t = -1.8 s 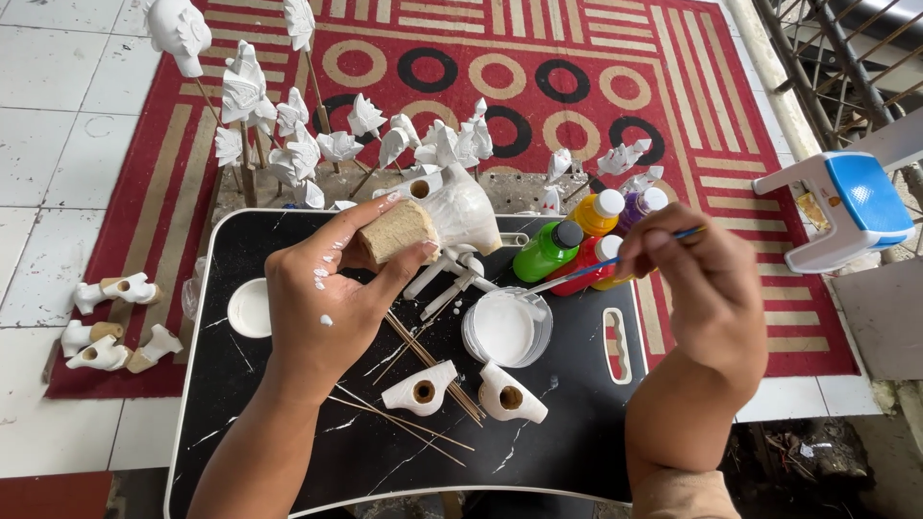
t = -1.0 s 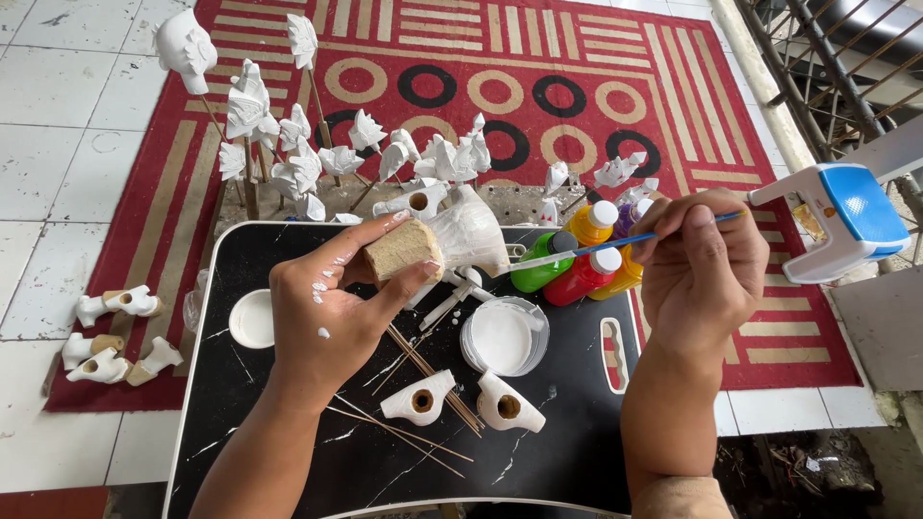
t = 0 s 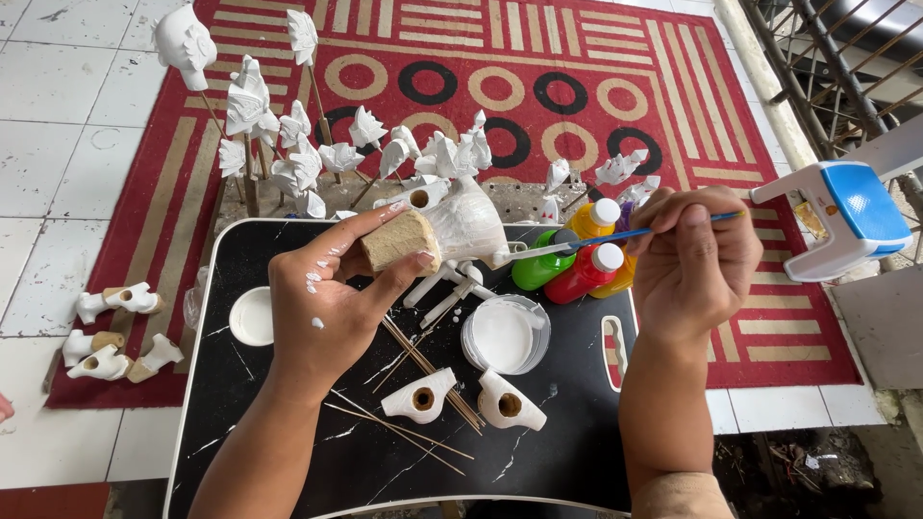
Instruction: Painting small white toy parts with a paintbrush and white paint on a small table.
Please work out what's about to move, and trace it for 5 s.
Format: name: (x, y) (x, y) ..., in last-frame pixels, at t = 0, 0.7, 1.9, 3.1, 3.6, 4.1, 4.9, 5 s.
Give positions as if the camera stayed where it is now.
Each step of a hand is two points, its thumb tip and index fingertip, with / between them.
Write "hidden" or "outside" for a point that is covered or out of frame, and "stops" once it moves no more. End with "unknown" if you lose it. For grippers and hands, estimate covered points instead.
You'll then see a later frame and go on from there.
white-painted wooden puppet torso: (438, 234) (437, 231) (434, 226) (428, 221) (431, 224) (426, 222) (405, 213) (408, 216)
blue-handled paintbrush: (620, 236) (632, 216) (592, 209) (585, 205) (578, 206) (574, 211) (535, 298) (524, 298)
left hand: (427, 258)/(399, 212) (402, 253)/(390, 203) (388, 247)/(385, 199) (374, 252)/(373, 198) (375, 255)/(373, 200) (364, 251)/(364, 195) (414, 240)/(362, 198) (416, 243)/(365, 199)
right hand: (695, 210)/(669, 222) (714, 182)/(692, 203) (646, 179)/(636, 189) (636, 189)/(629, 196) (626, 194)/(621, 199) (628, 197)/(619, 205) (597, 335)/(565, 322) (572, 336)/(549, 320)

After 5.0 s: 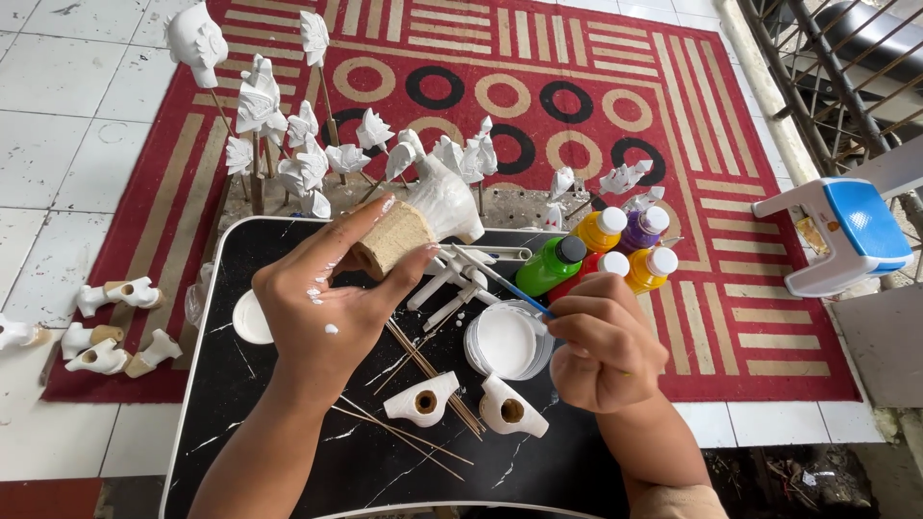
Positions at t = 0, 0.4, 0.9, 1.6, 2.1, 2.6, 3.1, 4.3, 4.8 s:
white-painted wooden puppet torso: (421, 219) (421, 220) (422, 214) (419, 213) (422, 215) (422, 216) (428, 216) (409, 246) (417, 246)
blue-handled paintbrush: (534, 304) (564, 288) (584, 298) (549, 304) (559, 304) (561, 308) (555, 313) (528, 313) (539, 314)
left hand: (428, 246)/(379, 201) (430, 243)/(383, 201) (421, 242)/(378, 204) (420, 244)/(373, 201) (425, 245)/(380, 203) (426, 245)/(383, 203) (430, 246)/(389, 202) (408, 281)/(370, 230) (415, 277)/(377, 229)
right hand: (582, 344)/(558, 327) (622, 321)/(592, 313) (647, 354)/(608, 333) (595, 355)/(574, 334) (602, 344)/(579, 333) (604, 346)/(582, 342) (598, 354)/(576, 344) (566, 347)/(549, 340) (577, 350)/(556, 338)

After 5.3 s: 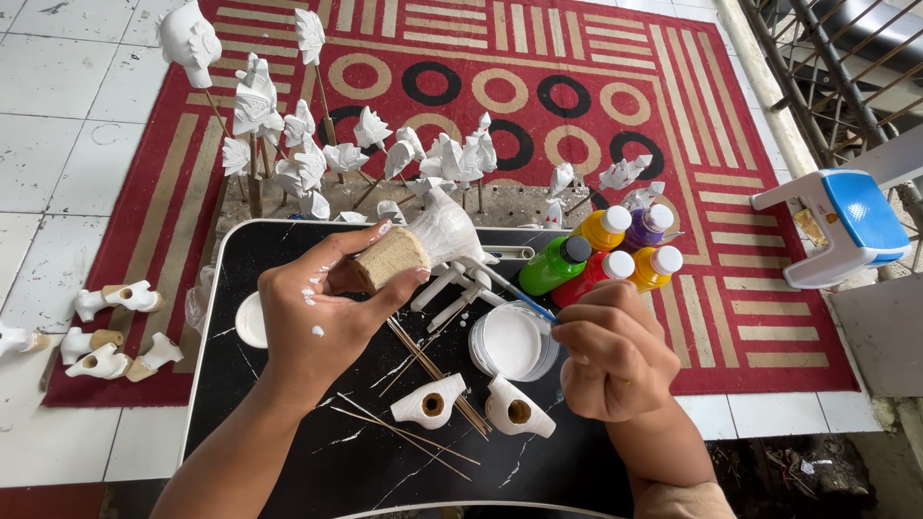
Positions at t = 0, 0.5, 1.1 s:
left hand: (420, 272)/(382, 231) (427, 273)/(389, 230) (420, 294)/(388, 247)
right hand: (587, 345)/(561, 337) (587, 347)/(563, 340) (565, 340)/(539, 343)

